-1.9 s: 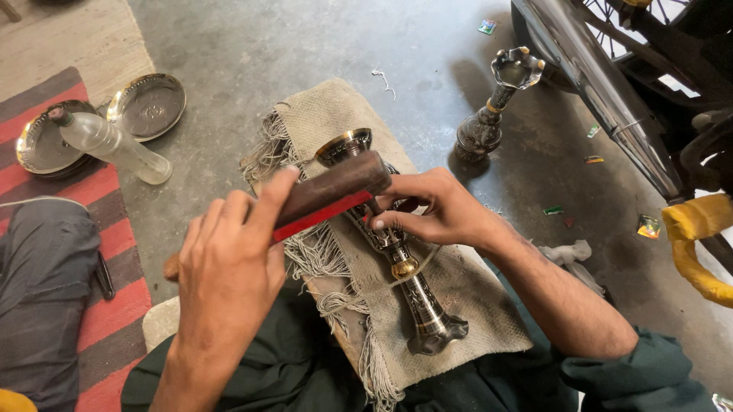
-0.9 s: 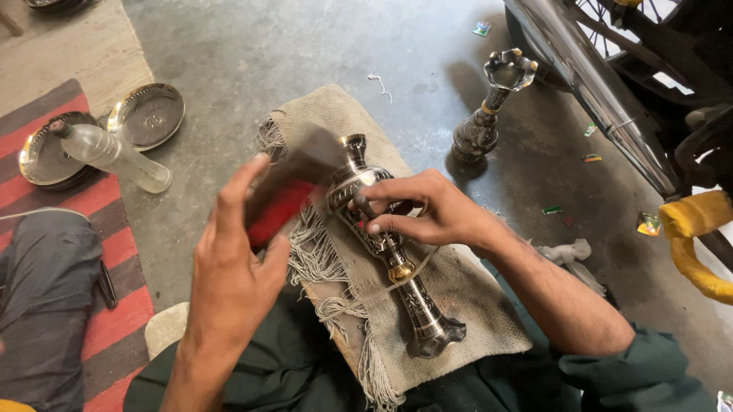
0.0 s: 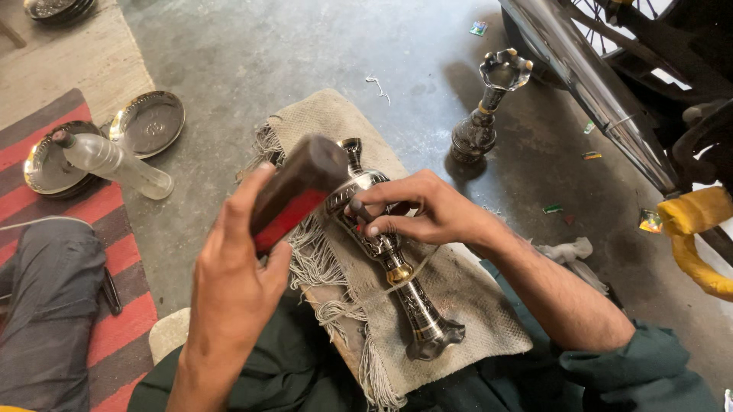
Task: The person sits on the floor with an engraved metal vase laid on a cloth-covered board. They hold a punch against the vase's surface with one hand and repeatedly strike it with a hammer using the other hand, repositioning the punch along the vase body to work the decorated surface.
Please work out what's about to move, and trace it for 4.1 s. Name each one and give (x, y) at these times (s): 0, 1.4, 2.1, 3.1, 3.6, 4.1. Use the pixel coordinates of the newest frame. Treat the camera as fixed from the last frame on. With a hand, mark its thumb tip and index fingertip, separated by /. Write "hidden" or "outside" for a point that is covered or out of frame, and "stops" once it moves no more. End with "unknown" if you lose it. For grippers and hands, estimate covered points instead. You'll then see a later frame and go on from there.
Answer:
wooden mallet with red stripe: (284, 203) (262, 219) (281, 241) (324, 355) (339, 395) (339, 395)
small metal punch: (362, 212) (378, 195) (371, 221) hidden hidden (478, 182)
left hand: (279, 245)/(276, 173) (268, 252)/(251, 212) (268, 263)/(264, 200) (395, 360)/(373, 324) (454, 324)/(465, 317) (463, 333)/(465, 318)
right hand: (372, 233)/(357, 209) (376, 219)/(359, 191) (375, 236)/(358, 205) (418, 226)/(414, 214) (435, 232)/(430, 211) (462, 187)/(464, 167)

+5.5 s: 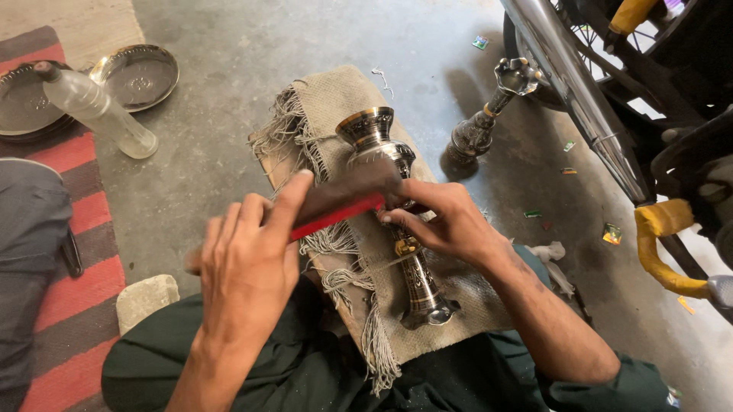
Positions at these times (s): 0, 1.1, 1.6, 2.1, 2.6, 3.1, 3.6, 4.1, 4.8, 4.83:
wooden mallet with red stripe: (304, 216) (309, 203) (307, 209) (297, 218) (293, 224) (269, 218) (264, 276) hidden hidden hidden
small metal punch: hidden (378, 204) (380, 205) (376, 209) (368, 212) (360, 212) (415, 166) (430, 175) (392, 193) (389, 195)
left hand: (287, 238)/(305, 172) (289, 238)/(293, 167) (280, 233)/(286, 166) (267, 242)/(284, 182) (265, 240)/(270, 179) (270, 254)/(253, 178) (266, 304)/(250, 253) (403, 357)/(391, 317) (406, 333)/(403, 315) (388, 340)/(380, 317)
right hand: (389, 219)/(384, 197) (385, 220)/(381, 204) (385, 221)/(373, 200) (381, 224)/(367, 201) (381, 224)/(360, 202) (376, 224)/(357, 201) (409, 182)/(398, 161) (427, 185)/(423, 155) (393, 215)/(381, 182) (392, 216)/(379, 184)

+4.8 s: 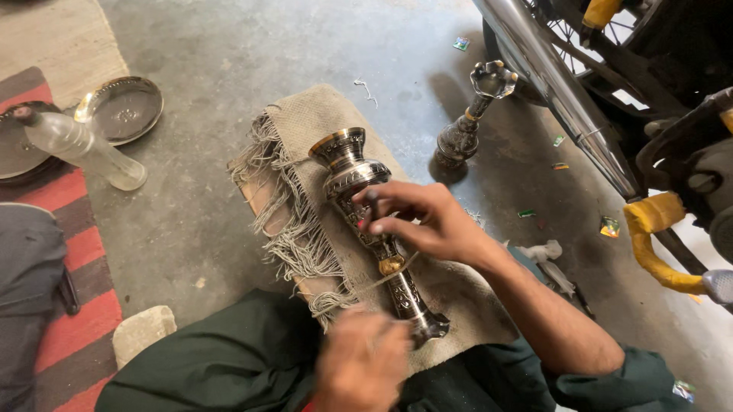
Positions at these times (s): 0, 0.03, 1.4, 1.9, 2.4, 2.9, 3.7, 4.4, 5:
wooden mallet with red stripe: hidden hidden (291, 228) (279, 229) (273, 230) (275, 226) (272, 223) (279, 230) (259, 234)
small metal punch: (373, 208) (371, 211) (368, 210) (369, 211) (366, 212) (362, 212) stops
left hand: (401, 349)/(396, 331) (385, 357)/(373, 334) (283, 260)/(277, 184) (262, 247)/(275, 186) (255, 248)/(265, 188) (260, 253)/(258, 190) (271, 255)/(256, 192) (255, 258)/(263, 196) (253, 254)/(234, 191)

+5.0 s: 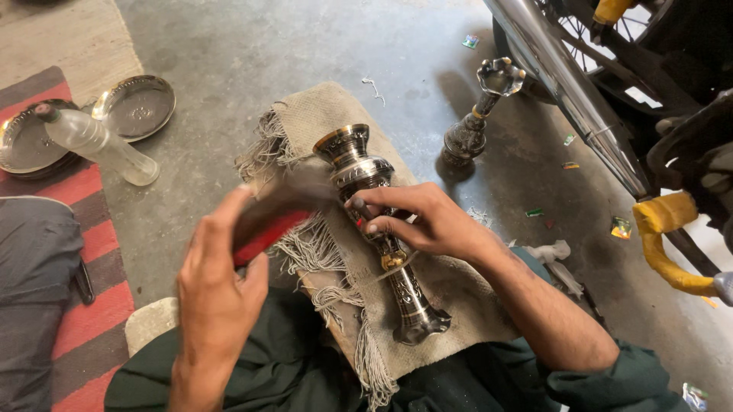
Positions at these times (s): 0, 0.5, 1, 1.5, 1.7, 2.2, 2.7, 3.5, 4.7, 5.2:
wooden mallet with red stripe: (263, 229) (266, 239) (272, 239) (275, 236) (240, 254) (275, 247) (281, 215) (293, 187) (298, 185) (288, 182)
small metal punch: (363, 211) (365, 210) (367, 209) (370, 210) (407, 176) (383, 199) (380, 199) (380, 199) (374, 200) (374, 196)
left hand: (258, 249)/(239, 187) (249, 264)/(251, 209) (288, 272)/(270, 243) (256, 262)/(261, 201) (295, 266)/(257, 223) (314, 270)/(291, 237) (278, 257)/(258, 196) (266, 195)/(294, 146) (276, 207)/(291, 149) (266, 209)/(279, 155)
right hand: (372, 229)/(356, 195) (374, 230)/(358, 201) (375, 227)/(364, 196) (377, 224)/(364, 198) (400, 190)/(394, 165) (382, 213)/(371, 183) (379, 214)/(370, 184) (377, 214)/(370, 188) (376, 213)/(370, 184) (375, 212)/(368, 180)

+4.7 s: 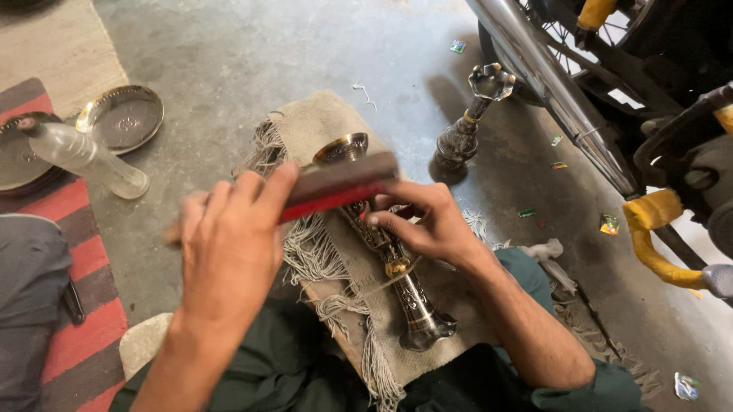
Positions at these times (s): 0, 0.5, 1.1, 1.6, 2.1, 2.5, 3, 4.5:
wooden mallet with red stripe: (298, 195) (287, 192) (291, 198) (274, 206) (280, 221) (305, 179) (302, 189) (280, 335)
small metal punch: (372, 206) (372, 203) (370, 208) (372, 202) (380, 208) (376, 213) (375, 212) (450, 170)
left hand: (275, 217)/(290, 159) (265, 220)/(278, 165) (281, 230)/(279, 168) (244, 225)/(261, 170) (298, 261)/(283, 228) (287, 227)/(277, 152) (286, 227)/(295, 159) (285, 357)/(269, 308)
right hand: (374, 219)/(367, 190) (373, 219)/(366, 187) (371, 224)/(363, 194) (373, 219)/(365, 192) (381, 227)/(373, 196) (378, 230)/(371, 196) (375, 229)/(367, 201) (449, 178)/(450, 158)

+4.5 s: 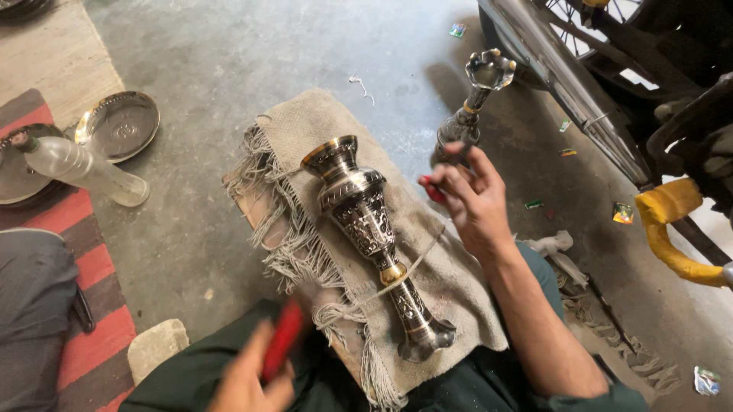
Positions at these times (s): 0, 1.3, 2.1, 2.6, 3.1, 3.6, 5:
wooden mallet with red stripe: (284, 338) hidden (284, 280) (274, 268) (265, 263) (269, 268) (266, 306)
small metal punch: (450, 164) (432, 201) (372, 219) (369, 222) (367, 225) (367, 223) (426, 165)
left hand: (290, 359)/(272, 311) (367, 342)/(351, 321) (286, 309)/(264, 244) (269, 276)/(265, 212) (265, 273)/(254, 209) (266, 279)/(257, 218) (283, 330)/(252, 287)
right hand: (449, 173)/(449, 151) (432, 209)/(427, 183) (376, 235)/(367, 207) (375, 238)/(359, 207) (373, 239)/(358, 211) (377, 236)/(359, 209) (414, 177)/(414, 153)

